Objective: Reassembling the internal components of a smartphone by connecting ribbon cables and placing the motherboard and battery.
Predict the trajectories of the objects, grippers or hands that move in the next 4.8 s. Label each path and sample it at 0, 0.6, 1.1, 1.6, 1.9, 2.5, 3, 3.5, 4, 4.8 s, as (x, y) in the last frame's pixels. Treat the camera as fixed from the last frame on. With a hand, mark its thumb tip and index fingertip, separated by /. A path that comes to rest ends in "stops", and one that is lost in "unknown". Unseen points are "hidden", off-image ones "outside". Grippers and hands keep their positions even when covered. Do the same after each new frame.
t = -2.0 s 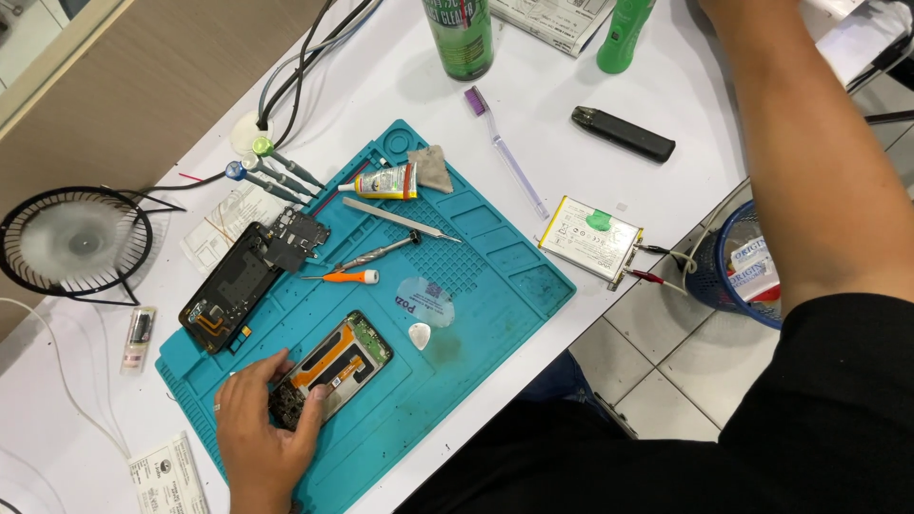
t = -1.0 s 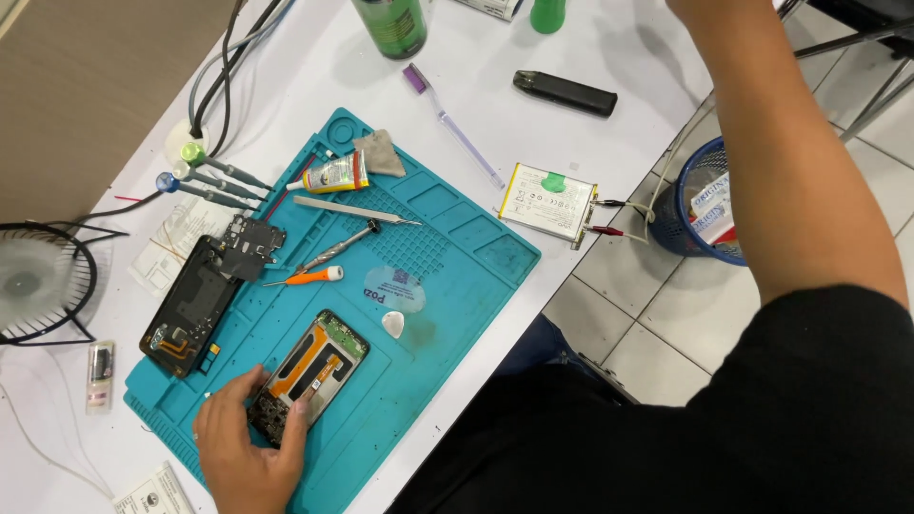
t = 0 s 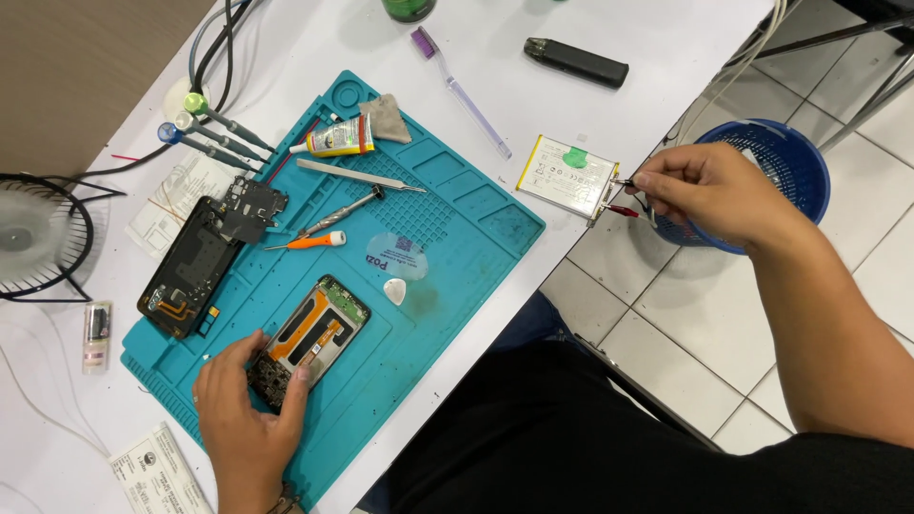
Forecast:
silver phone battery with green sticker: (568, 177) (570, 181) (577, 178) (573, 180) (565, 183) (566, 179) (599, 180) (600, 167) (606, 176) (600, 168)
black alligator clip lead: (626, 183) (627, 189) (634, 182) (629, 183) (621, 178) (620, 176) (623, 178) (655, 190) hidden hidden
left hand: (298, 370)/(261, 335) (298, 371)/(260, 337) (297, 373)/(258, 337) (297, 374)/(257, 339) (296, 374)/(258, 338) (307, 356)/(262, 333) (576, 227)/(609, 133) (589, 210)/(609, 132) (588, 211)/(617, 140) (584, 207)/(609, 128)
right hand: (638, 180)/(631, 196) (635, 183)/(628, 196) (641, 181)/(636, 191) (639, 183)/(640, 197) (635, 178)/(639, 194) (632, 175)/(640, 182) (634, 174)/(633, 181) (670, 188)/(662, 194) (640, 204)/(621, 202) (643, 214)/(632, 207)

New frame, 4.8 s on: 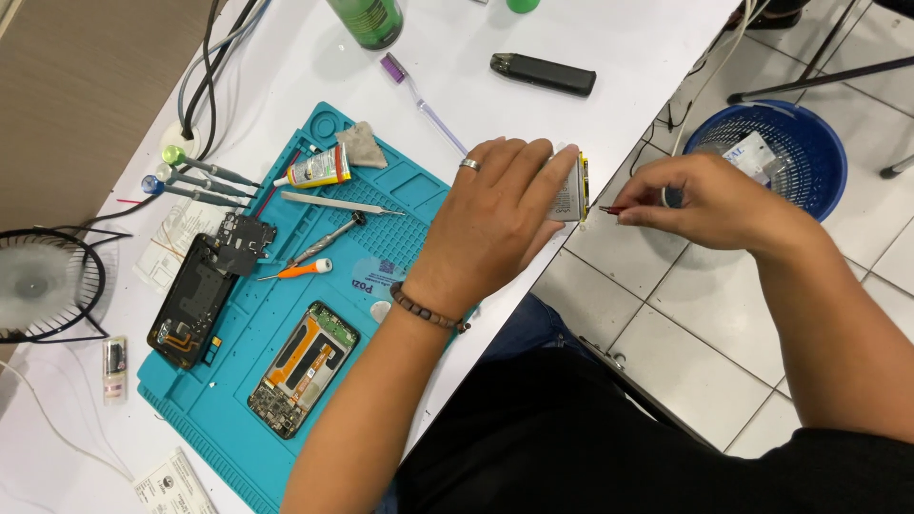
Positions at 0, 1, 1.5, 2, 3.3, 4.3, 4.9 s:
silver phone battery with green sticker: (560, 191) (178, 367) (194, 402) (196, 400) (199, 404) (193, 386) (203, 374)
left hand: (558, 224)/(569, 149) (177, 374)/(107, 365) (166, 404)/(121, 394) (188, 398)/(135, 391) (181, 408)/(149, 396) (167, 389)/(171, 377) (184, 379)/(175, 368)
right hand: (624, 223)/(614, 216) (200, 333)/(190, 318) (204, 370)/(171, 347) (195, 377)/(172, 363) (202, 378)/(180, 369) (184, 368)/(173, 373) (195, 353)/(181, 361)

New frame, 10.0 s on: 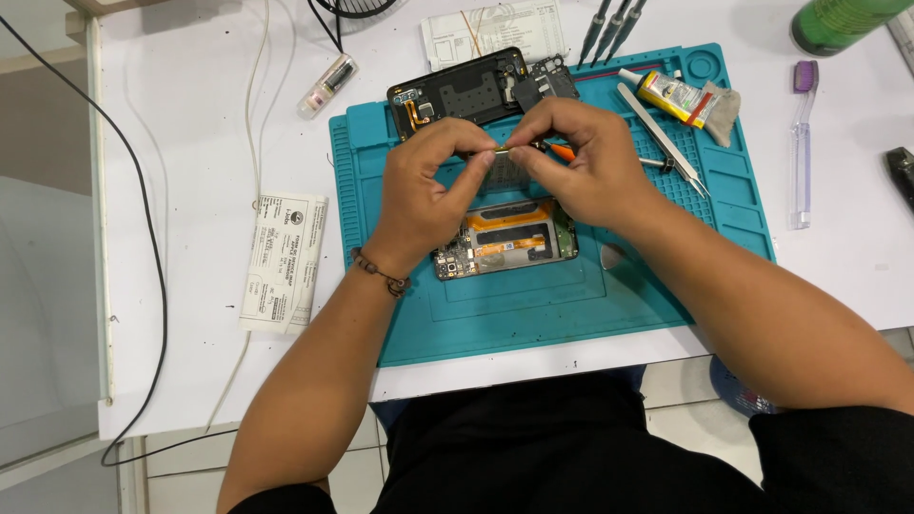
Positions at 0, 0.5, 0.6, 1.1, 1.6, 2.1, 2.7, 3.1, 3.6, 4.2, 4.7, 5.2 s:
silver phone battery with green sticker: (504, 168) (504, 170) (504, 170) (508, 169) (504, 174) (500, 154) (527, 157) (533, 187) (558, 147) (568, 122) (565, 118) (522, 160)
open phone chassis with motherboard: (506, 238) (506, 238) (506, 238) (506, 238) (506, 238) (506, 238) (504, 239) (498, 227) (506, 191) (485, 145) (493, 151) (493, 152)
left hand: (491, 149)/(498, 147) (493, 156)/(493, 157) (492, 157)/(494, 156) (495, 164)/(497, 152) (492, 167)/(495, 155) (477, 158)/(466, 150) (487, 284)/(484, 205) (479, 264)/(491, 179) (472, 214)/(490, 129) (477, 174)/(423, 110) (484, 176)/(439, 119) (486, 178)/(440, 114)
right hand: (514, 148)/(511, 142) (508, 153)/(511, 150) (508, 154)/(511, 151) (510, 155)/(512, 149) (505, 162)/(513, 156) (493, 200)/(515, 105) (515, 208)/(524, 115) (534, 213)/(515, 162) (539, 171)/(528, 149) (532, 146)/(548, 109) (545, 132)/(552, 76) (544, 135)/(525, 112)

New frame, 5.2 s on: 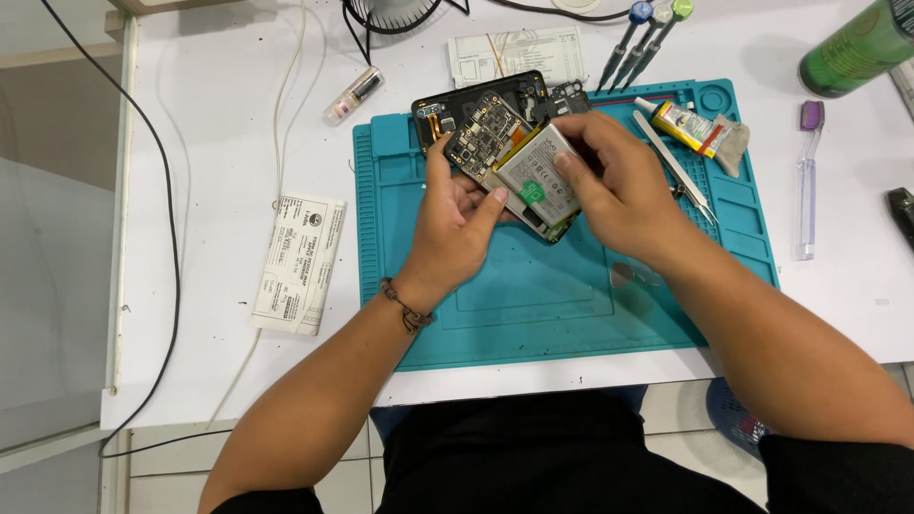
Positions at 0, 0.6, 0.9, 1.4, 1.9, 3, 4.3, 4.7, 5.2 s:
silver phone battery with green sticker: (543, 176) (537, 182) (534, 178) (533, 181) (533, 183) (524, 200) (531, 221) (537, 224) (539, 232)
open phone chassis with motherboard: (514, 167) (518, 163) (517, 159) (517, 164) (520, 167) (514, 182) (524, 198) (531, 199) (534, 202)
left hand: (506, 191)/(466, 128) (504, 186)/(467, 121) (508, 189)/(472, 125) (506, 190)/(472, 128) (511, 191)/(477, 119) (497, 172)/(480, 120) (515, 196)/(500, 140) (520, 200)/(508, 145) (519, 202)/(504, 148)
right hand: (565, 154)/(549, 131) (551, 160)/(541, 132) (545, 159)/(547, 130) (544, 158)/(551, 138) (540, 159)/(555, 132) (537, 170)/(528, 170) (539, 174)/(536, 178) (541, 173)/(538, 182) (540, 174)/(546, 179)

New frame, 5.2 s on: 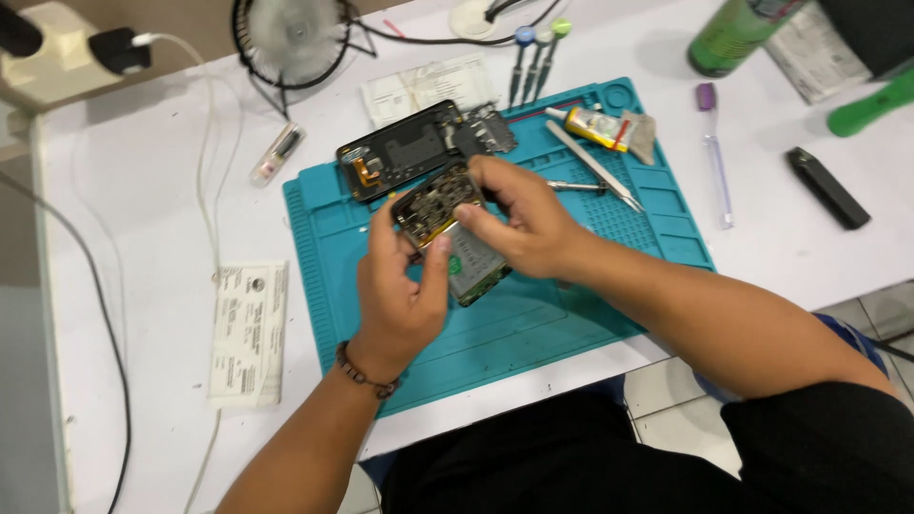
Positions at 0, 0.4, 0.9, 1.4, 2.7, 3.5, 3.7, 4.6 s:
silver phone battery with green sticker: (470, 258) (475, 254) (466, 248) (469, 241) (439, 228) (431, 211) (432, 202) (428, 212)
open phone chassis with motherboard: (453, 234) (459, 233) (456, 225) (461, 220) (432, 208) (420, 190) (422, 181) (417, 190)
left hand: (442, 236)/(417, 187) (441, 231)/(420, 185) (427, 234)/(414, 216) (439, 237)/(429, 224) (422, 218)/(419, 202) (421, 213)/(417, 195) (436, 222)/(425, 196) (426, 219)/(408, 189)
right hand: (460, 203)/(468, 206) (464, 197)/(475, 205) (472, 196)/(470, 200) (475, 193)/(480, 201) (452, 211)/(458, 217) (448, 212)/(459, 218) (450, 206)/(457, 211) (449, 218)/(451, 217)

